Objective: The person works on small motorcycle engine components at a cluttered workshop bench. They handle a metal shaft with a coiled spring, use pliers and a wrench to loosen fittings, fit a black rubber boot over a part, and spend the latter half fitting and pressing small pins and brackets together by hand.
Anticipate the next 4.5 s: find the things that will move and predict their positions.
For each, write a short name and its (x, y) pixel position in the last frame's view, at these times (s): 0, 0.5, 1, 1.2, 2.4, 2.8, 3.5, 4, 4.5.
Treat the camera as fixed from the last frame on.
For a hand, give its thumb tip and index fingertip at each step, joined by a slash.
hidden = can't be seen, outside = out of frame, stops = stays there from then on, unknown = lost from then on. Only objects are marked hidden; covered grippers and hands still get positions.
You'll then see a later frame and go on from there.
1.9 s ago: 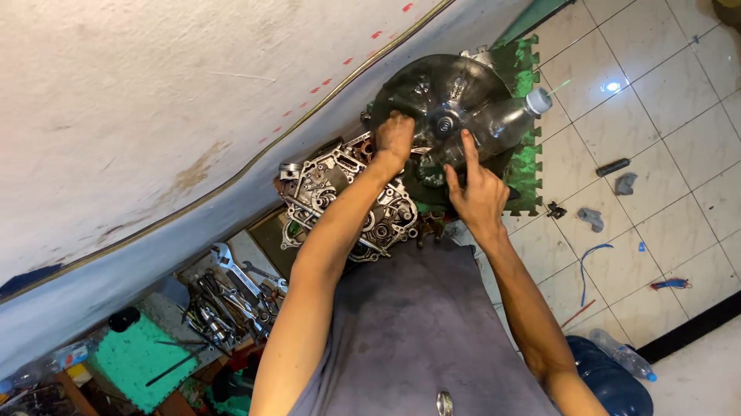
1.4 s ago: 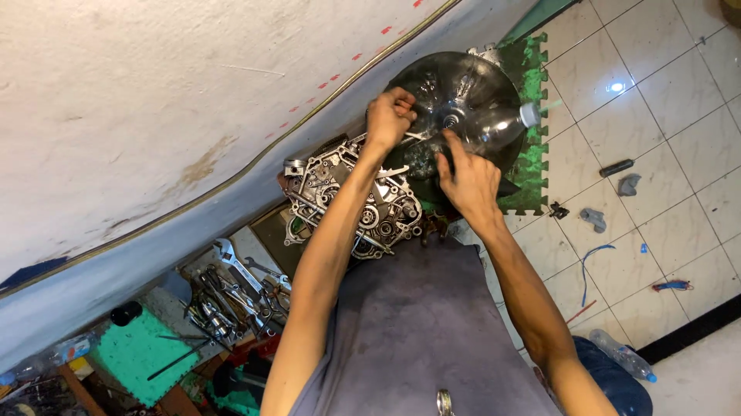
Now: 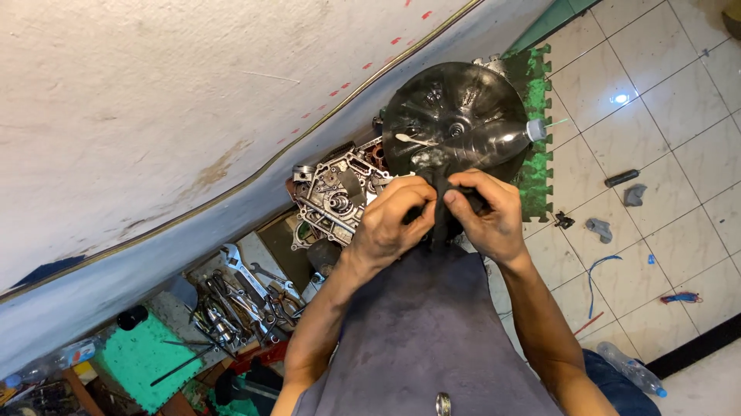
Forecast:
black rag: (442, 206) (434, 203) (355, 228) (357, 215) (263, 244) (247, 246) (309, 234) (298, 247) (298, 247)
small metal spring: hidden hidden (392, 186) (388, 187) (371, 193) (344, 193) (302, 193) (346, 206) (336, 207)
left hand: (437, 205)/(427, 196) (395, 186)/(362, 168) (392, 196)/(355, 185) (318, 183)/(303, 160) (366, 200)/(359, 190) (311, 206)/(307, 204) (295, 197)/(284, 190) (341, 209)/(338, 199) (330, 210)/(325, 200)
right hand: (446, 189)/(451, 181) (491, 166)/(493, 158) (427, 191)/(429, 174) (460, 169)/(461, 150) (377, 197)/(384, 182) (368, 188)/(375, 176) (373, 228)/(361, 219) (392, 258)/(398, 248) (396, 253)/(388, 216)

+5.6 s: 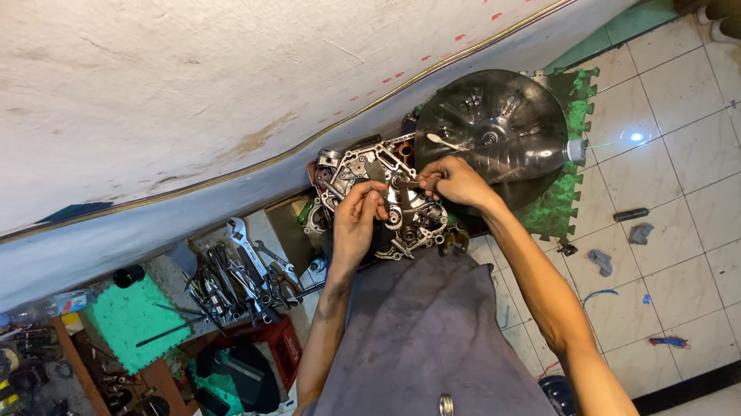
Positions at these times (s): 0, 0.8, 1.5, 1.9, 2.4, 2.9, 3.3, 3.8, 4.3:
gear shift shaft with hooked lever and coil spring: (404, 198) (426, 211) (449, 239) (441, 246) (438, 239) (436, 247) (441, 250) (434, 253) (446, 251)
small metal spring: (380, 192) (428, 178) (458, 221) (459, 218) (459, 215) (459, 212) (465, 217) (460, 221) (461, 226)
left hand: (378, 194)/(384, 187) (411, 180)/(414, 176) (448, 226)/(449, 214) (456, 255)/(453, 221) (436, 216)/(452, 209) (436, 222)/(453, 215) (437, 226)/(456, 218) (443, 225)/(459, 218) (449, 226)/(462, 229)
right hand: (435, 183)/(419, 181) (460, 190)/(461, 192) (465, 231)/(464, 217) (485, 190)/(488, 189) (475, 182)/(478, 178) (467, 210)/(467, 205) (472, 210)/(477, 206) (469, 222)/(475, 212) (471, 235)/(471, 225)

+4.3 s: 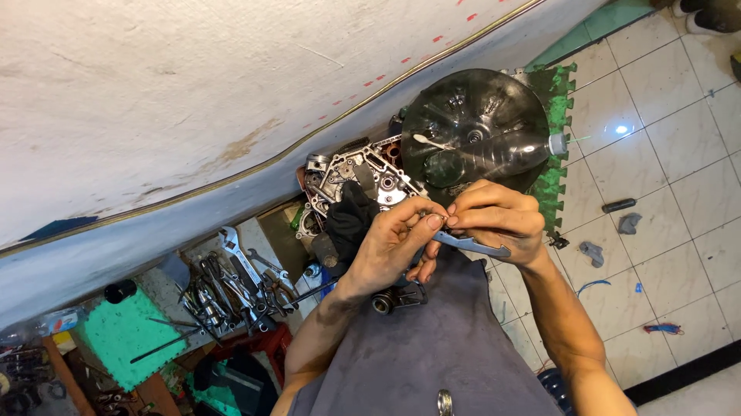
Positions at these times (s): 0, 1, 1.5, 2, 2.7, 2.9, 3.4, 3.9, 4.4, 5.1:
gear shift shaft with hooked lever and coil spring: (431, 244) (432, 225) (428, 228) (431, 227) (431, 230) (433, 229) (426, 244) (431, 248) stops
small metal spring: (446, 220) (426, 213) (420, 215) (431, 213) (431, 216) (436, 215) (441, 218) (445, 222) (445, 222) (440, 218)
left hand: (435, 220)/(448, 223) (420, 218)/(419, 207) (419, 219)/(422, 209) (427, 218)/(420, 205) (420, 221)/(422, 213) (427, 220)/(427, 209) (425, 216)/(434, 216) (432, 224)/(437, 226) stops
right hand: (456, 228)/(456, 218) (440, 222)/(447, 207) (480, 190)/(468, 180) (437, 221)/(443, 202) (434, 223)/(440, 206) (443, 223)/(446, 205) (448, 223)/(452, 216) (450, 224)/(458, 217) (450, 237)/(460, 221) (437, 226)/(453, 213)

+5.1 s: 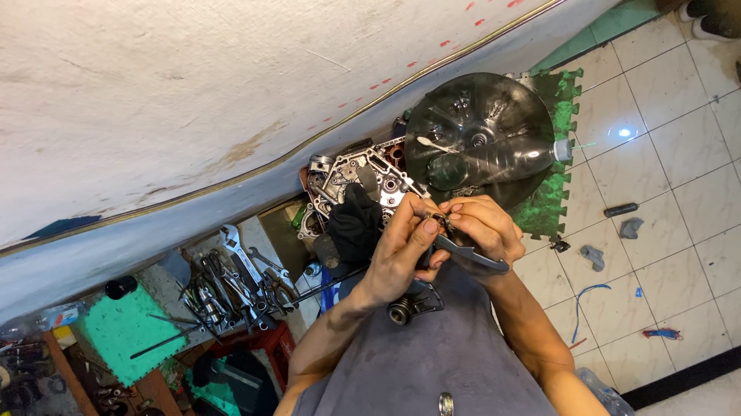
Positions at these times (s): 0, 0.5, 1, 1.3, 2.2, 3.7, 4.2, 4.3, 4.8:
right hand: (441, 228)/(458, 215) (448, 214)/(461, 213) (449, 230)/(466, 223) (461, 229)/(463, 231) (459, 221)/(460, 215) (457, 232)/(456, 229) (457, 227)/(460, 219) (457, 228)/(462, 219) (461, 231)/(467, 221)

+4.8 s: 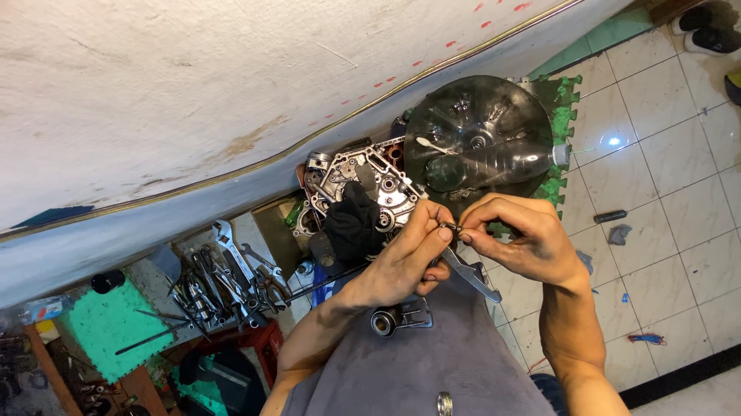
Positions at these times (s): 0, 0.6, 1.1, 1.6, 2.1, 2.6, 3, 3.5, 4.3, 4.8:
gear shift shaft with hooked lever and coil spring: (446, 257) (446, 257) (443, 255) (444, 254) (444, 260) (445, 269) (450, 259) (430, 237) (441, 237) (434, 240)
small metal spring: (453, 228) (452, 228) (451, 227) (452, 227) (450, 231) (453, 238) (452, 232) (439, 229) (418, 222) (420, 222)
left hand: (448, 232)/(448, 232) (449, 231)/(443, 229) (445, 231)/(442, 231) (446, 230)/(440, 227) (443, 231)/(443, 231) (447, 241)/(444, 240) (449, 237)/(452, 229) (428, 206)/(432, 207) (429, 222)/(427, 217) (415, 221)/(423, 214)
right hand: (464, 234)/(470, 224) (460, 236)/(470, 226) (459, 235)/(467, 229) (458, 236)/(466, 228) (456, 240)/(467, 233) (467, 237)/(470, 238) (471, 228)/(467, 238) (454, 254)/(453, 233) (471, 224)/(470, 231) (465, 230)/(470, 239)

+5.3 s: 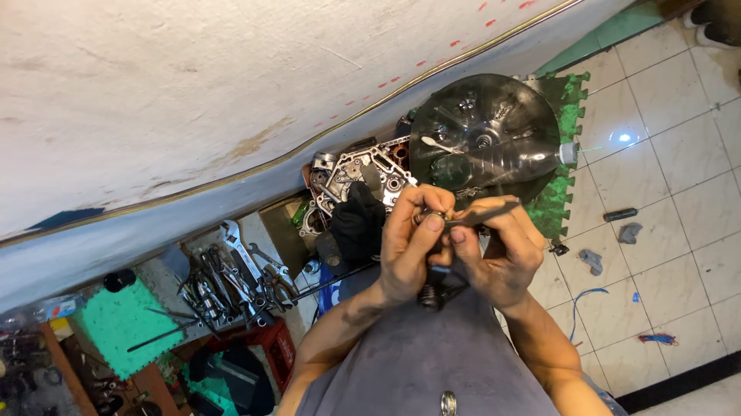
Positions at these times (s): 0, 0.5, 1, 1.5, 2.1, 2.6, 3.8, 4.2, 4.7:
gear shift shaft with hooked lever and coil spring: (447, 235) (459, 255) (460, 255) (456, 236) (460, 244) (453, 225) (454, 248) (461, 251) (411, 240)
small metal spring: (435, 215) (458, 247) (459, 247) (457, 230) (460, 237) (453, 221) (465, 234) (468, 239) (478, 227)
left hand: (434, 218)/(439, 210) (447, 258)/(445, 243) (458, 257)/(450, 237) (455, 240)/(450, 218) (453, 247)/(449, 230) (454, 232)/(451, 211) (447, 228)/(457, 223) (455, 238)/(463, 232) (463, 238)/(467, 226)
right hand: (455, 226)/(469, 216) (462, 255)/(478, 244) (456, 266)/(474, 246) (467, 238)/(479, 225) (461, 243)/(479, 232) (457, 230)/(468, 219) (473, 242)/(489, 225) (479, 236)/(484, 227) (479, 233)/(471, 227)

